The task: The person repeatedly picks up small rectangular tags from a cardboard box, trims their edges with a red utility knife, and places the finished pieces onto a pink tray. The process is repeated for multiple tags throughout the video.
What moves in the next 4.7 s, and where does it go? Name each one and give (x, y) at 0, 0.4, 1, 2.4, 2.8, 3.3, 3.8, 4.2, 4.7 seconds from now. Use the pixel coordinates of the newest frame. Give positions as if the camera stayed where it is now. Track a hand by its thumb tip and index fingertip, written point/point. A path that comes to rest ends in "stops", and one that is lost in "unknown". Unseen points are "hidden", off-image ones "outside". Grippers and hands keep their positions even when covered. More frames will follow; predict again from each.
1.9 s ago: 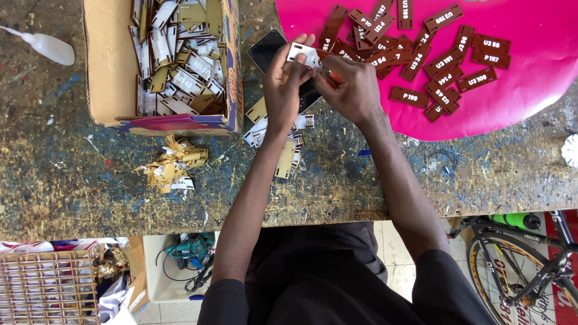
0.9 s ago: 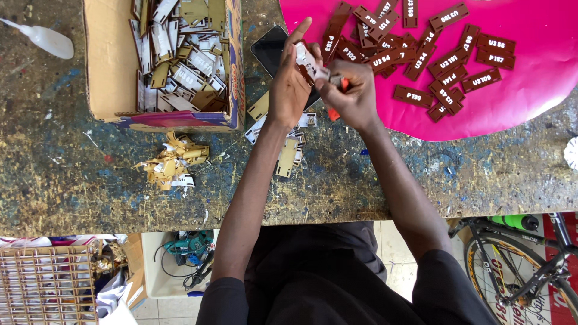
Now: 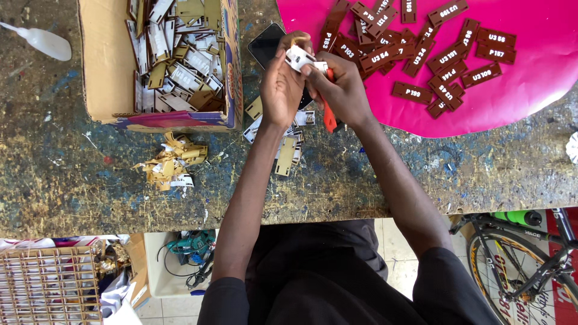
brown tag marked U3 28 with tan back: (305, 61) (304, 65) (277, 53) (309, 34) (321, 37) stops
red utility knife: (329, 108) (322, 114) (345, 128) (328, 93) (324, 95) (324, 95) (342, 72) (345, 71) (351, 64)
white protective paper scrap: (305, 60) (307, 66) (302, 127) (306, 144) stops
left hand: (283, 53)/(304, 39) (289, 60)/(311, 47) (249, 43)/(273, 16) (301, 53)/(297, 27) (308, 55)/(309, 32) (310, 58)/(313, 36) (312, 58)/(309, 29) (321, 63)/(322, 33) (312, 59)/(311, 30)
right hand: (303, 69)/(313, 86) (299, 65)/(306, 91) (303, 124)/(300, 124) (329, 48)/(324, 55) (320, 54)/(320, 63) (322, 54)/(323, 65) (321, 53)/(326, 51) (328, 51)/(328, 48) (334, 48)/(335, 47)

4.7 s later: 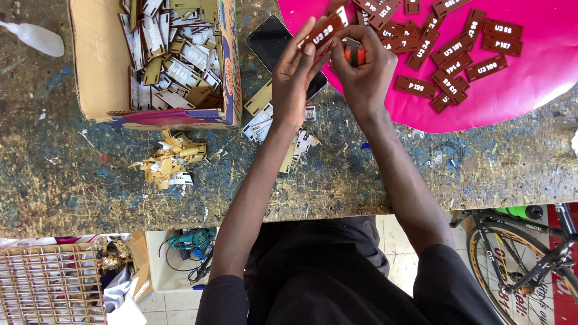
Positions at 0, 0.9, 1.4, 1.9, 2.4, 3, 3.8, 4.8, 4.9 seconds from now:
red utility knife: (353, 57) (333, 90) stops
left hand: (312, 52)/(311, 22) (296, 47)/(300, 25) (304, 50)/(311, 28) (303, 50)/(310, 29) (303, 50)/(310, 29) (304, 50)/(309, 30) (303, 52)/(310, 30) (309, 53)/(314, 31) (308, 53)/(313, 30)
right hand: (335, 40)/(335, 40) (325, 43)/(320, 58) (322, 44)/(317, 61) (322, 46)/(317, 61) (322, 45)/(317, 61) (319, 47)/(317, 62) stops

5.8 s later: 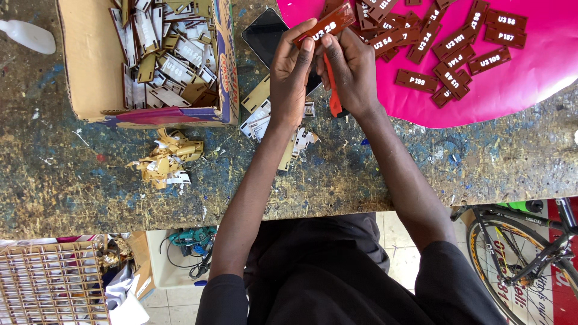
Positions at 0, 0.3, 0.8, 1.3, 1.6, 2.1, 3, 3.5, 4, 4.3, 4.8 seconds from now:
brown tag marked U3 28 with tan back: (326, 28) (326, 27) (319, 25) (302, 17) (303, 19) (306, 18) (304, 18) (305, 18) (302, 18) (310, 21) (309, 32)
red utility knife: (332, 84) (332, 84) (336, 84) (334, 67) (337, 68) (338, 67) (334, 66) (334, 70) (332, 70) (340, 84) (334, 87)
left hand: (308, 46)/(314, 24) (308, 47)/(314, 23) (302, 44)/(306, 20) (287, 40)/(283, 9) (286, 39)/(287, 10) (288, 42)/(287, 10) (287, 41)/(287, 8) (286, 41)/(287, 9) (285, 39)/(286, 9) (290, 40)/(291, 13) (303, 45)/(298, 19)
right hand: (326, 37)/(321, 58) (326, 38)/(321, 59) (317, 44)/(318, 60) (313, 53)/(307, 50) (314, 53)/(317, 64) (314, 53)/(307, 40) (311, 58)/(301, 37) (310, 59)/(308, 58) (306, 60)/(304, 45) (331, 35)/(327, 55) (320, 40)/(322, 57)

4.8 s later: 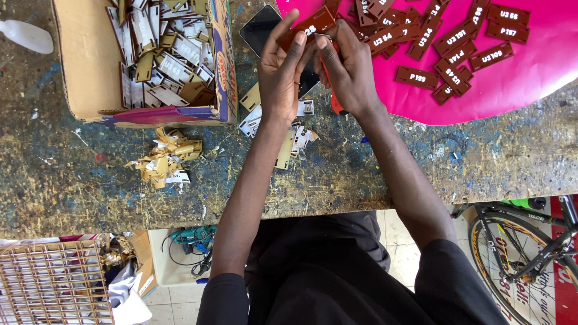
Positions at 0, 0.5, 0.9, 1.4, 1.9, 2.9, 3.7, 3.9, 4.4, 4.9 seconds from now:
red utility knife: (332, 86) (332, 84) (333, 86) (333, 86) (336, 85) (335, 84) (337, 83) (336, 82) (330, 63) (331, 66)
left hand: (301, 42)/(296, 16) (304, 44)/(302, 28) (306, 43)/(306, 28) (305, 44)/(305, 29) (304, 45)/(304, 30) (309, 46)/(307, 31) (301, 43)/(302, 28) (295, 42)/(296, 24) (290, 40)/(293, 13) (289, 38)/(294, 13)
right hand: (318, 38)/(320, 55) (322, 39)/(317, 58) (323, 38)/(317, 57) (322, 39)/(318, 58) (319, 42)/(322, 63) (322, 38)/(329, 51) (319, 42)/(325, 53) (317, 43)/(322, 53) (309, 52)/(309, 34) (301, 58)/(306, 35)

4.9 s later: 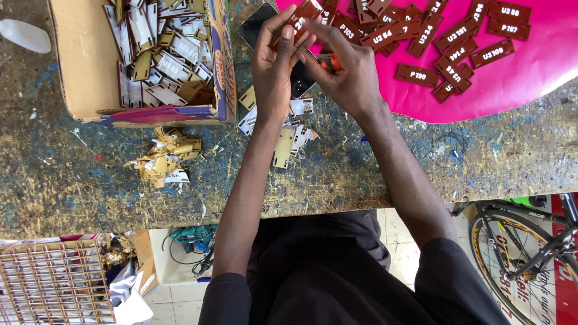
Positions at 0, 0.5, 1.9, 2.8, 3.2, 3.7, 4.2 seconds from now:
brown tag marked U3 28 with tan back: (300, 22) (300, 20) (285, 22) (285, 31) (266, 25) (283, 15) (288, 14)
red utility knife: (331, 63) (331, 64) (325, 68) (320, 69) (332, 59) (334, 88) (337, 90)
left hand: (288, 35)/(293, 9) (289, 34)/(294, 11) (279, 31)/(283, 7) (298, 39)/(301, 11) (272, 32)/(284, 19) (297, 35)/(305, 21) (300, 37)/(307, 28)
right hand: (301, 55)/(306, 32) (303, 55)/(307, 29) (299, 57)/(302, 35) (298, 67)/(304, 49) (320, 45)/(323, 46) (313, 37)/(313, 56) (316, 35)/(317, 55)

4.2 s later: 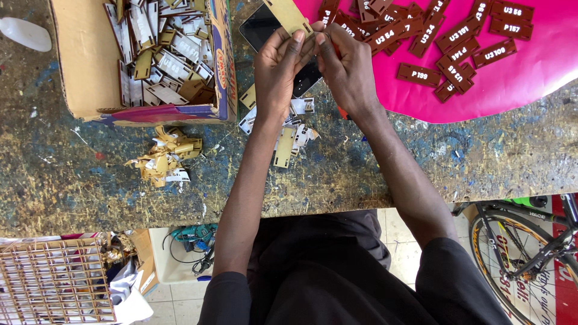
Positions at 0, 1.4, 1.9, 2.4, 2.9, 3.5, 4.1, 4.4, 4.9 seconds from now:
brown tag marked U3 28 with tan back: (289, 14) (288, 16) (290, 16) (290, 15) (291, 16) (290, 15) (290, 28) (289, 26) (297, 30)
red utility knife: (338, 90) (334, 91) (332, 90) (337, 90) (336, 86) (332, 86) (334, 55) (330, 57) (334, 52)
left hand: (301, 37)/(309, 28) (301, 37)/(309, 26) (301, 37)/(310, 25) (303, 38)/(311, 26) (305, 40)/(313, 26) (306, 41)/(312, 29) (289, 33)/(278, 27) (291, 35)/(283, 32) (299, 39)/(287, 32)
right hand: (317, 36)/(318, 55) (317, 35)/(320, 58) (314, 35)/(320, 61) (317, 33)/(323, 60) (316, 36)/(319, 59) (316, 37)/(310, 50) (316, 39)/(333, 64) (311, 44)/(328, 64) (307, 45)/(322, 45)

